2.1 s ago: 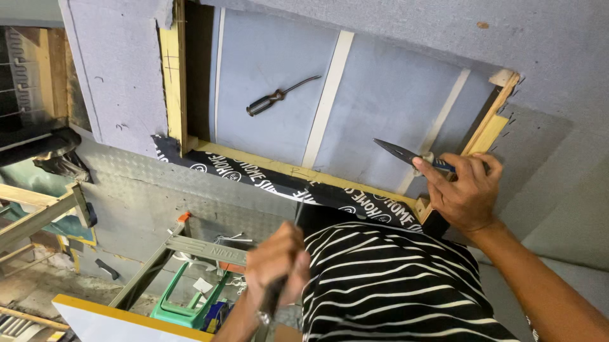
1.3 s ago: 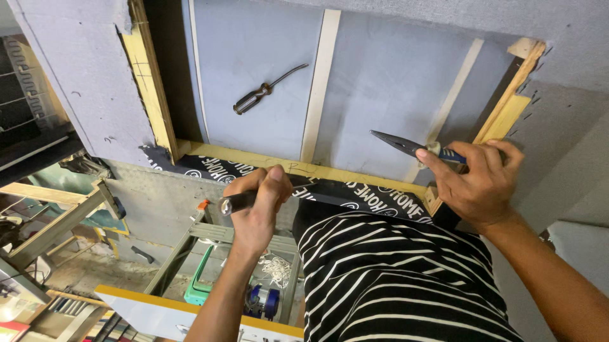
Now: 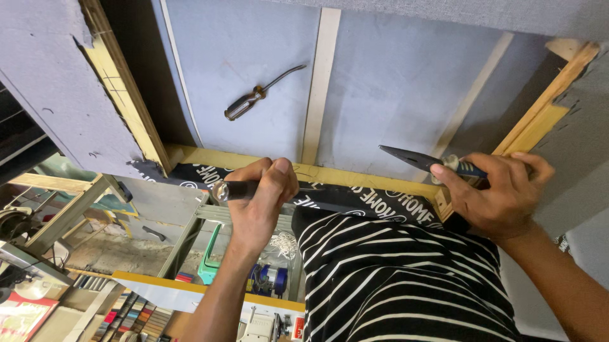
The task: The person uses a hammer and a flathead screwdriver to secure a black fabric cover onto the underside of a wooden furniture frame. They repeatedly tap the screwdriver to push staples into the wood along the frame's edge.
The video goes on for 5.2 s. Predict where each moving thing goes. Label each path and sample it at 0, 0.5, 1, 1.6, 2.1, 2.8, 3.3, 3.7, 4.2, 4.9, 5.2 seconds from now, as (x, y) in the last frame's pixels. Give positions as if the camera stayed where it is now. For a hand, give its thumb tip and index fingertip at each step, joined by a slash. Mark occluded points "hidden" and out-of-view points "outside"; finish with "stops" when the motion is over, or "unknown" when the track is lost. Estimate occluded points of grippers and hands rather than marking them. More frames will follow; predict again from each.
blue-handled long-nose pliers: (449, 166) (453, 165) (482, 140) (356, 152) (453, 139) (440, 169) (432, 227) (435, 257) (479, 210) (452, 216) (456, 217)
straight black screwdriver with metal cap: (242, 190) (300, 150) (321, 144) (316, 152) (282, 296) (296, 234) (328, 216) (340, 196) (309, 296) (266, 261) (282, 238)
left hand: (279, 162)/(273, 199) (327, 127)/(321, 167) (339, 129)/(342, 154) (331, 147)/(335, 157) (285, 283)/(304, 284) (327, 205)/(316, 232) (354, 193)/(340, 218) (358, 182)/(351, 190) (348, 307)/(321, 307) (302, 239)/(304, 243) (319, 219)/(309, 235)
right hand: (445, 179)/(436, 166) (451, 179)/(441, 166) (481, 215)/(523, 133) (406, 188)/(368, 130) (445, 191)/(460, 117) (443, 219)/(450, 153) (437, 261)/(445, 206) (432, 268)/(387, 241) (477, 240)/(498, 195) (451, 246)/(462, 201) (453, 245)/(465, 201)

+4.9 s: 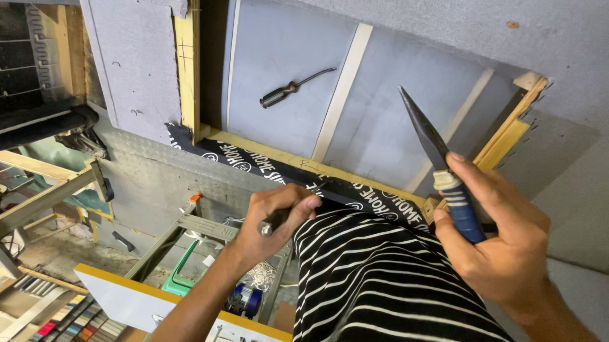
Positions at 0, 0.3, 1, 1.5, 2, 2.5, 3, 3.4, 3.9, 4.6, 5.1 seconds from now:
blue-handled long-nose pliers: (445, 177) (449, 176) (425, 174) (598, 166) (526, 176) (499, 179) (483, 179) (476, 173) (446, 166) (424, 172) (363, 125)
straight black screwdriver with metal cap: (278, 219) (297, 198) (377, 158) (344, 247) (328, 266) (284, 251) (284, 199) (281, 194) (298, 159) (322, 150) (336, 121)
left hand: (314, 201)/(313, 210) (333, 183)/(320, 201) (392, 159)/(382, 159) (374, 234)/(353, 242) (347, 273)/(335, 273) (323, 225)/(304, 245) (320, 181)/(297, 206) (320, 176)/(297, 200) (330, 143)/(314, 174) (345, 136)/(327, 165) (354, 110)/(344, 136)
right hand: (443, 207)/(455, 158) (444, 206)/(457, 156) (441, 201)/(440, 145) (516, 205)/(559, 169) (491, 217)/(545, 158) (475, 216)/(514, 159) (463, 215)/(495, 157) (459, 208)/(487, 153) (436, 199)/(453, 144) (426, 203)/(434, 146) (389, 138)/(374, 49)

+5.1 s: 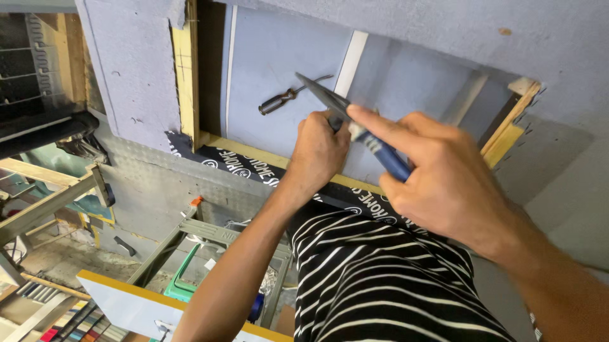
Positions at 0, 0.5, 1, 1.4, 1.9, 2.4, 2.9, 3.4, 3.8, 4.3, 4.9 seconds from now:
blue-handled long-nose pliers: (360, 128) (509, 57) (475, 116) (414, 141) (419, 146) (411, 141) (358, 113) (339, 143) (331, 166) (420, 160) (392, 165)
straight black screwdriver with metal cap: (334, 124) (338, 121) (297, 274) (255, 212) (265, 180) (281, 157) (315, 127) (306, 173) (303, 158) (295, 263) (245, 194)
left hand: (351, 114)/(342, 139) (350, 119)/(346, 135) (327, 288)/(319, 290) (283, 187)/(272, 210) (295, 157)/(283, 185) (309, 141)/(297, 169) (329, 125)/(322, 141) (327, 155)/(316, 169) (319, 156)/(321, 158) (315, 278)/(312, 279) (274, 168)/(268, 191)
right hand: (384, 140)/(369, 57) (413, 127)/(426, 34) (456, 169)/(481, 106) (411, 188)/(421, 129) (413, 189)/(423, 130) (406, 185)/(415, 123) (369, 162)/(354, 103) (369, 176)/(335, 125) (367, 197)/(337, 152) (415, 185)/(427, 130) (388, 200)/(391, 142)

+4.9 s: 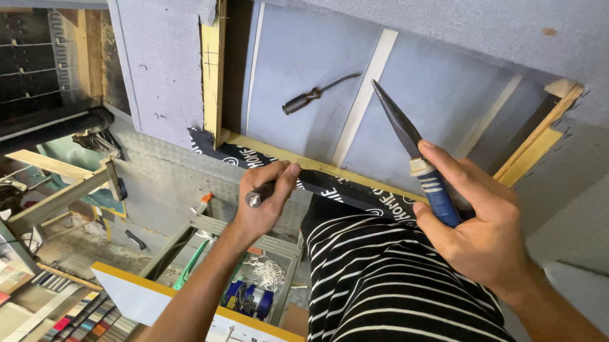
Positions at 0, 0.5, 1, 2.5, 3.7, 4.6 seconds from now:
blue-handled long-nose pliers: (422, 165) (421, 161) (365, 101) (400, 134) (359, 142) (456, 127)
straight black screwdriver with metal cap: (264, 192) (263, 170) (294, 130) (207, 194) (340, 137) (303, 269)
left hand: (293, 166)/(287, 189) (298, 146)/(284, 177) (320, 120)/(309, 140) (227, 162)/(232, 189) (353, 136)/(348, 139) (333, 251)/(309, 265)
right hand: (415, 201)/(423, 141) (417, 196)/(425, 139) (349, 139)/(348, 65) (400, 188)/(401, 115) (389, 150)/(423, 45) (446, 181)/(468, 106)

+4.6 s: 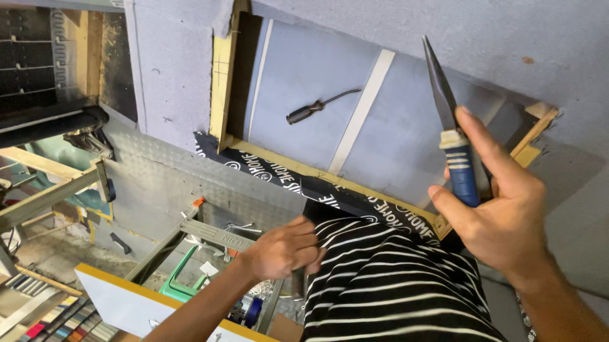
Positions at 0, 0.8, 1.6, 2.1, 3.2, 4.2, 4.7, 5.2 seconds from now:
blue-handled long-nose pliers: (453, 139) (415, 152) (402, 153) (395, 152) (392, 150) (420, 161) (446, 164) (412, 170)
straight black screwdriver with metal cap: (299, 266) (245, 196) (238, 157) (276, 156) (322, 134) (298, 237) (278, 265) (220, 180)
left hand: (329, 251)/(305, 262) (276, 173)/(269, 196) (272, 140)/(263, 167) (304, 146)/(287, 167) (335, 133)/(337, 137) (307, 250)/(303, 247) (299, 269)/(288, 271) (256, 162)/(235, 182)
right hand: (441, 189)/(465, 120) (406, 199)/(419, 133) (393, 196)/(403, 135) (386, 194)/(398, 133) (372, 185)/(376, 137) (412, 207)/(430, 141) (426, 199)/(450, 127) (401, 215)/(417, 151)

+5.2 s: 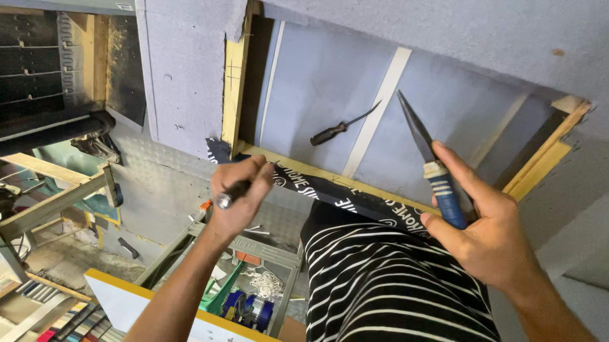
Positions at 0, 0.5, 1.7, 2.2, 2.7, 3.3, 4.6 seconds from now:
blue-handled long-nose pliers: (435, 169) (385, 180) (361, 171) (384, 189) (386, 196) (368, 173) (323, 209)
straight black screwdriver with metal cap: (237, 191) (222, 161) (275, 136) (309, 140) (304, 154) (270, 214) (281, 190)
left hand: (271, 170)/(252, 192) (257, 147)/(242, 172) (302, 137)/(277, 154) (324, 147)/(322, 157) (323, 160)/(308, 168) (289, 220)/(279, 218) (277, 201)/(287, 173)
right hand: (425, 216)/(439, 150) (378, 223)/(384, 161) (343, 215)/(368, 155) (334, 191)/(377, 131) (353, 229)/(365, 182) (357, 219)/(380, 149) (324, 237)/(317, 205)

